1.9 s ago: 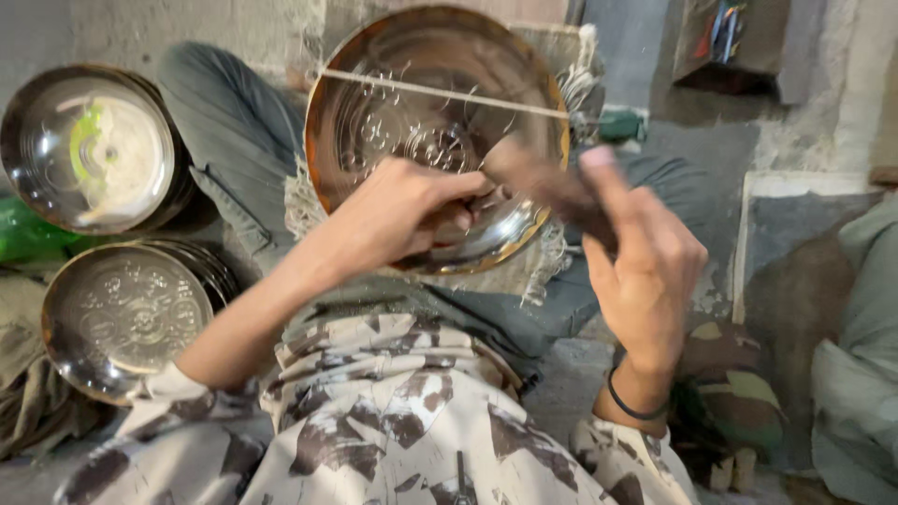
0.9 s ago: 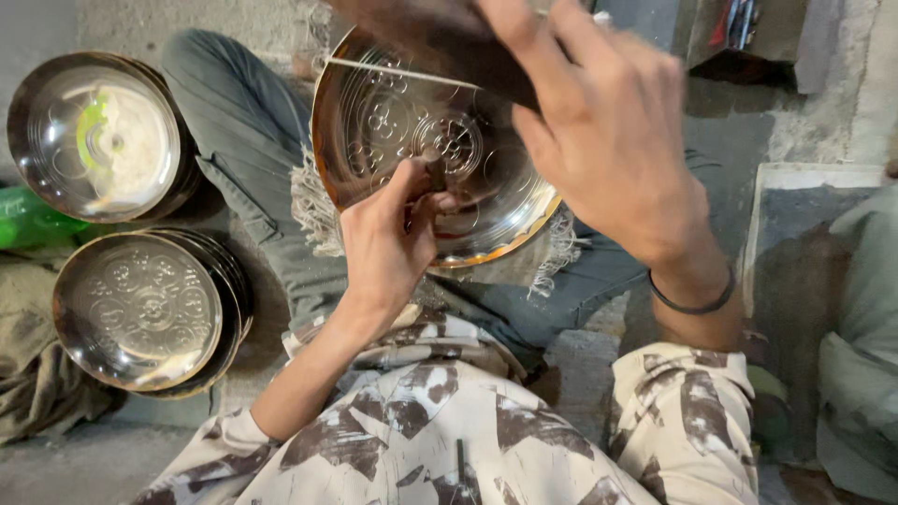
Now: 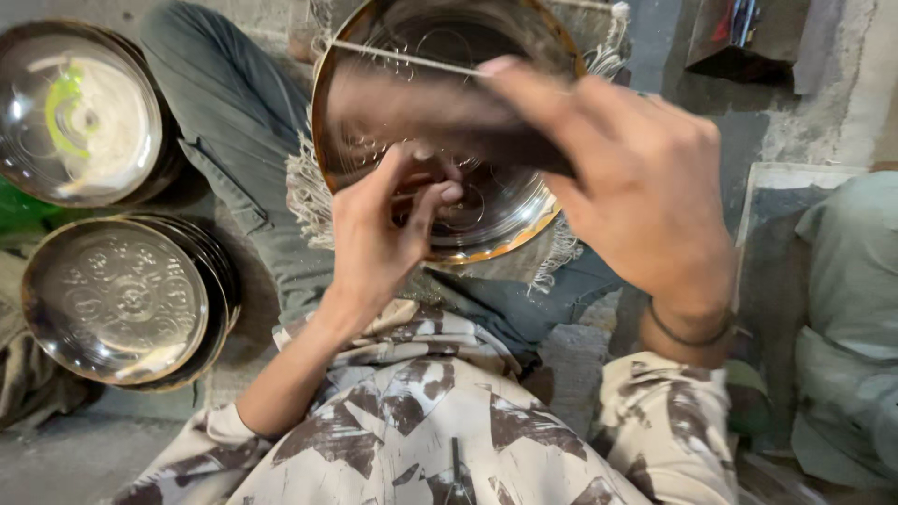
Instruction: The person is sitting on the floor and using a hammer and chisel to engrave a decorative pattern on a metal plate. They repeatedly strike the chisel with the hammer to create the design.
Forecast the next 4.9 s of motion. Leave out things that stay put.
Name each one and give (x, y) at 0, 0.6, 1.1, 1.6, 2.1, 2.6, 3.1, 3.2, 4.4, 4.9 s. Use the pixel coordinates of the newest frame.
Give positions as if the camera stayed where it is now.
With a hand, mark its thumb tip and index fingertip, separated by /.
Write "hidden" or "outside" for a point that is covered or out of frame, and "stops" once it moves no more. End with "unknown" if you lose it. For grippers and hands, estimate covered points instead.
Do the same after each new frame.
wooden mallet stick: (449, 119) (614, 73) (528, 85) (566, 159) (588, 168) (677, 205) (740, 308) (580, 258) (720, 289) (719, 304)
small metal chisel: (420, 160) (453, 156) (460, 156) (476, 162) (490, 168) (511, 196) (514, 230) (513, 234) (394, 122) (398, 117)
left hand: (446, 187)/(436, 152) (452, 186)/(458, 157) (447, 189)/(458, 164) (456, 195)/(470, 170) (473, 197)/(476, 176) (477, 218)/(505, 188) (477, 237)/(517, 223) (481, 237)/(516, 225) (413, 124)/(425, 107) (411, 122)/(422, 102)
right hand: (546, 157)/(507, 77) (611, 121)/(652, 64) (606, 181)/(555, 96) (618, 182)/(601, 121) (624, 207)/(606, 135) (602, 223)/(647, 174) (635, 265)/(725, 271) (598, 253)/(653, 238) (595, 215)/(652, 208) (600, 222)/(655, 218)

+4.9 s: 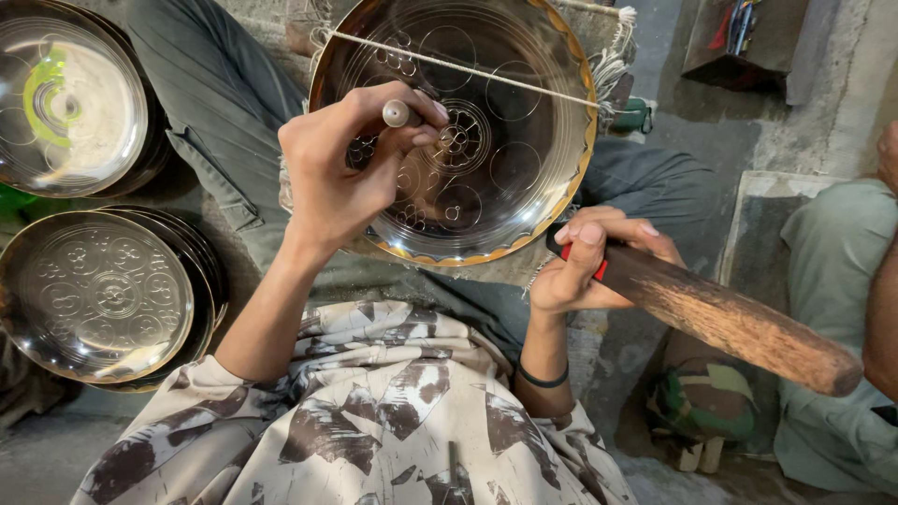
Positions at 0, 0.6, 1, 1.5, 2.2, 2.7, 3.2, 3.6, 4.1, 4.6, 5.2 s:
wooden mallet stick: (716, 313) (713, 310) (711, 308) (717, 281) (786, 8) outside (674, 82) (655, 108) (682, 66) (686, 194) (651, 240)
small metal chisel: (396, 115) (394, 115) (395, 113) (451, 91) (466, 76) (439, 70) (230, 64) outside (318, 19) (459, 133) (504, 204)
white string: (460, 67) (460, 67) (460, 67) (460, 67) (460, 67) (460, 67) (460, 67) (475, 39) (453, 80) stops
left hand: (408, 121)/(421, 101) (406, 119)/(418, 100) (408, 118)/(418, 96) (444, 135)/(459, 86) (434, 130)/(463, 66) (431, 109)/(443, 59) (269, 87)/(269, 67) (326, 37)/outside (287, 51)/(310, 18) (423, 175)/(464, 137) (453, 208)/(499, 206)
right hand: (598, 227)/(653, 224) (596, 230)/(651, 227) (596, 230)/(648, 226) (596, 212)/(650, 203) (658, 50)/(730, 3) (636, 42)/outside (586, 139)/(632, 117) (580, 162)/(622, 140) (592, 121)/(648, 92) (613, 203)/(650, 201) (560, 281)/(634, 249)

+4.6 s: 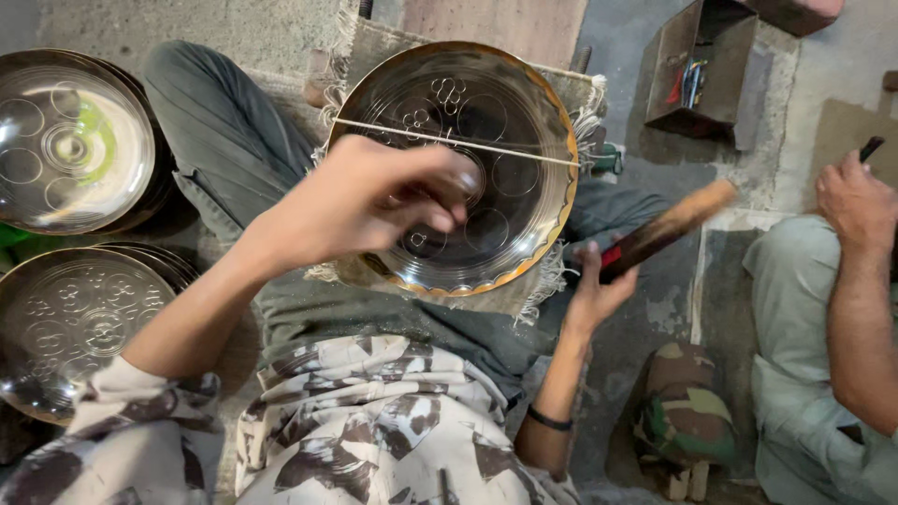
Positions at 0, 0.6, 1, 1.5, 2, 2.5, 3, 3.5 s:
wooden mallet stick: (659, 231) (631, 274) (562, 263) (537, 243) (513, 160) (494, 111) (523, 90) (426, 127)
small metal chisel: (460, 182) (499, 243) (496, 257) (492, 239) (476, 199) (446, 188) (412, 180) (406, 184)
left hand: (427, 219)/(465, 186) (452, 247)/(495, 246) (455, 249)/(493, 247) (442, 240)/(501, 234) (422, 236)/(469, 200) (422, 219)/(443, 192) (419, 210)/(418, 178) (413, 212)/(410, 187)
right hand: (594, 240)/(628, 237) (552, 314)/(617, 283) (522, 302)/(611, 285) (537, 285)/(591, 241) (555, 243)/(554, 180) (527, 196)/(498, 124) (512, 204)/(564, 86) (507, 165)/(484, 94)

